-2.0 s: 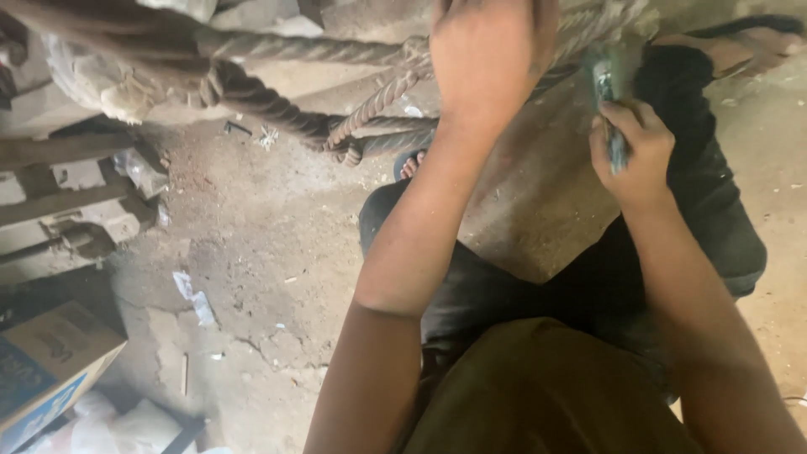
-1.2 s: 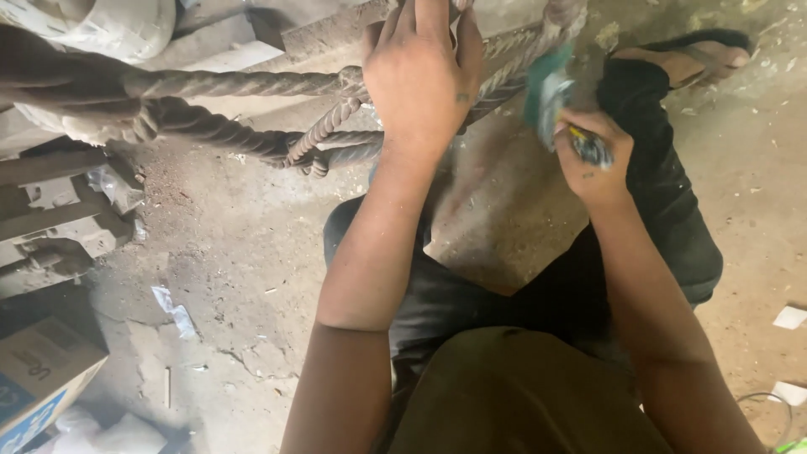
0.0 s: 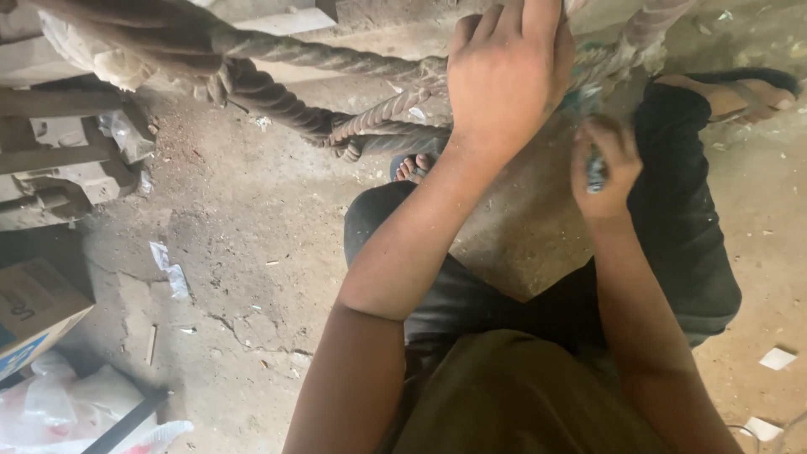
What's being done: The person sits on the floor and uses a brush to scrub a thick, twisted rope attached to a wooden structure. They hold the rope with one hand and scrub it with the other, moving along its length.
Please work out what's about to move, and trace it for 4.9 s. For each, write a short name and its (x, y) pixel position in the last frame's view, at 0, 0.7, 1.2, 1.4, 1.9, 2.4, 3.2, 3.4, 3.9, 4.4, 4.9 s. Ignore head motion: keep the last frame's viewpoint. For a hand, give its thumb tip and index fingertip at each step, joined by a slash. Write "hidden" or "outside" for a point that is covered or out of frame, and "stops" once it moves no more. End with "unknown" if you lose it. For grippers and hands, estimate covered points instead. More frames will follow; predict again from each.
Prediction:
paintbrush with green bristles and yellow handle: (589, 132) (601, 132) (590, 147) (571, 147) (588, 168) (621, 147) (552, 136) (556, 130) (554, 144) (497, 167) (489, 172)
left hand: (554, 11)/outside (554, 15)/outside (563, 15)/(548, 6) (560, 19)/(548, 10) (556, 19)/(546, 6) (545, 44)/(517, 29) (551, 41)/(542, 6) (550, 35)/(539, 22) (552, 37)/(537, 9) (548, 33)/(531, 15) (550, 36)/(532, 19)
right hand: (580, 136)/(578, 127) (592, 140)/(589, 131) (570, 181)/(567, 153) (559, 186)/(556, 161) (577, 177)/(575, 164) (592, 166)/(594, 162) (539, 150)/(534, 149) (543, 147)/(527, 145) (536, 150)/(534, 140) (495, 171)/(495, 156) (481, 191)/(487, 171)

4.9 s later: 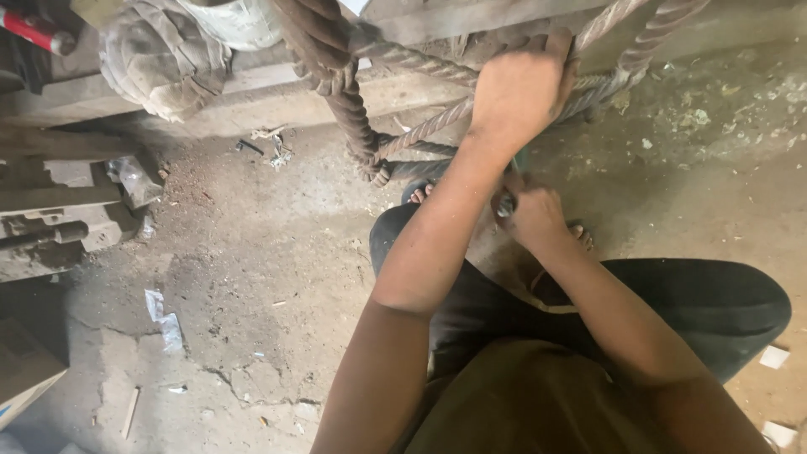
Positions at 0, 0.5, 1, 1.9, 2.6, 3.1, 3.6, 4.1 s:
paintbrush with green bristles and yellow handle: (509, 187) (521, 191) (506, 176) (491, 186) (616, 135) (599, 167) (621, 104) (645, 118)
left hand: (570, 63)/(554, 51) (572, 60)/(560, 43) (522, 179)/(521, 136) (509, 188)/(491, 183) (615, 137)/(636, 96) (614, 171)/(594, 161) (632, 11)/(601, 12) (590, 57)/(563, 66)
right hand: (503, 205)/(508, 186) (519, 190)/(522, 189) (535, 211)/(546, 181) (589, 203)/(586, 185) (603, 201)/(597, 180) (593, 218)/(614, 163) (625, 128)/(653, 81) (661, 134)/(667, 106)

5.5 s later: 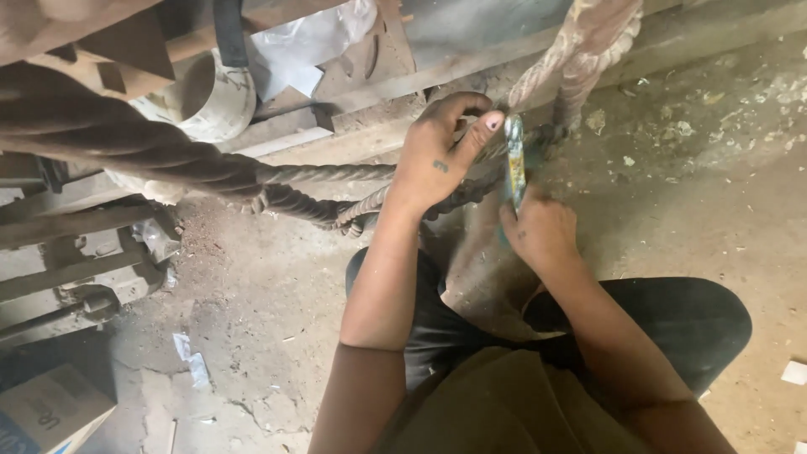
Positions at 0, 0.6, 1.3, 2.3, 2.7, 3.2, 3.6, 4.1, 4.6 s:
paintbrush with green bristles and yellow handle: (516, 174) (528, 169) (593, 190) (550, 167) (537, 163) (531, 193) (471, 225) (487, 217) (488, 211)
left hand: (498, 112)/(488, 99) (452, 103)/(476, 97) (405, 103)/(412, 93) (426, 102)/(421, 96) (427, 102)/(420, 96) (424, 102)/(418, 98) (418, 102)/(413, 101) (422, 98)/(419, 98) (526, 209)/(481, 156)
right hand: (503, 204)/(530, 193) (513, 192)/(531, 175) (540, 177)/(563, 168) (503, 192)/(531, 200) (499, 196)/(519, 203) (504, 211)/(529, 217) (482, 244)/(506, 238) (488, 248)/(512, 224) (497, 241)/(508, 210)

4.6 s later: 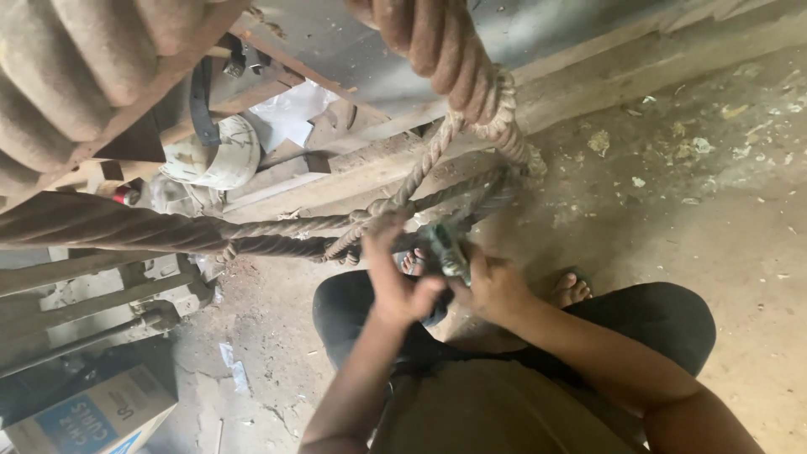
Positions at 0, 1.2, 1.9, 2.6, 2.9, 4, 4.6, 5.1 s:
paintbrush with green bristles and yellow handle: (444, 250) (508, 248) (471, 237) (468, 220) (483, 217) (429, 225) (481, 238) (415, 292)
left hand: (441, 259)/(402, 211) (514, 251)/(510, 222) (474, 239)/(470, 223) (463, 234)/(457, 228) (484, 229)/(482, 214) (408, 234)/(409, 236) (429, 330)/(407, 302) (343, 382)/(315, 368)
right hand: (450, 278)/(465, 249) (557, 221)/(561, 190) (553, 218)/(558, 190) (565, 220)/(565, 191) (559, 225)/(560, 197) (522, 217)/(534, 195) (502, 236)/(492, 228) (438, 275)/(446, 271)

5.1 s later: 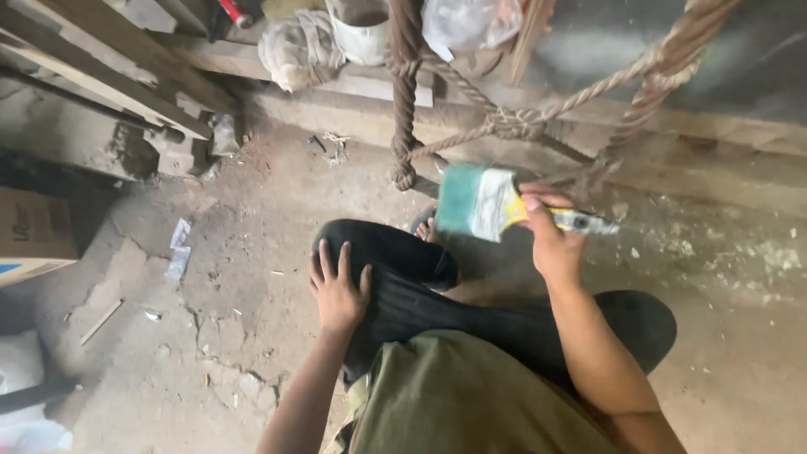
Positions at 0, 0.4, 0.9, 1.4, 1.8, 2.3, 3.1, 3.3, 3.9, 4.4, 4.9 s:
paintbrush with green bristles and yellow handle: (511, 208) (479, 204) (573, 118) (540, 174) (591, 145) (627, 104) (548, 140) (540, 133) (475, 218) (524, 82) (550, 73)
left hand: (370, 275)/(348, 251) (363, 281)/(343, 256) (357, 274)/(339, 253) (365, 266)/(346, 246) (361, 268)/(341, 248) (363, 266)/(341, 247) (364, 267)/(343, 247) (366, 265)/(344, 247) (477, 228)/(463, 186) (539, 105)/(516, 101) (567, 92)/(543, 96)
right hand: (545, 199)/(552, 199) (481, 204)/(482, 199) (573, 128)/(575, 123) (573, 142)/(571, 146) (594, 146)/(596, 150) (664, 81)/(665, 83) (546, 133)/(549, 140) (544, 124)/(544, 134) (458, 212)/(463, 202) (542, 206)/(543, 196) (553, 194)/(555, 191)

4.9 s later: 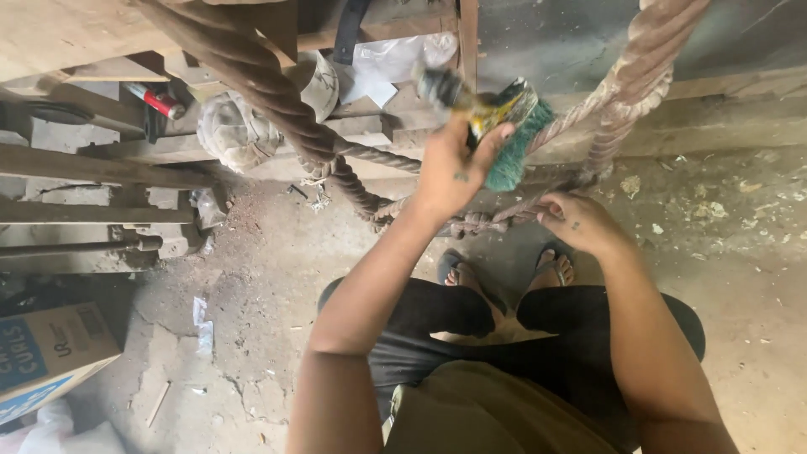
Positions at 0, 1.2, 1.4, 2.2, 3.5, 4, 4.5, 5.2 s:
paintbrush with green bristles and yellow handle: (489, 116) (472, 251) (493, 259) (421, 248) (436, 161) (440, 181) (366, 262) (487, 199)
left hand: (515, 137)/(489, 141) (490, 251)/(480, 243) (502, 265)/(504, 246) (428, 244)/(432, 230) (422, 192)/(423, 157) (428, 196)/(438, 170) (361, 271)/(363, 257) (361, 328)/(333, 312)
right hand: (540, 214)/(543, 202) (513, 209)/(521, 208) (532, 217)/(531, 204) (515, 209)/(521, 203) (505, 210)/(522, 198) (508, 213)/(521, 198) (488, 256)/(480, 227) (468, 183)/(477, 174)

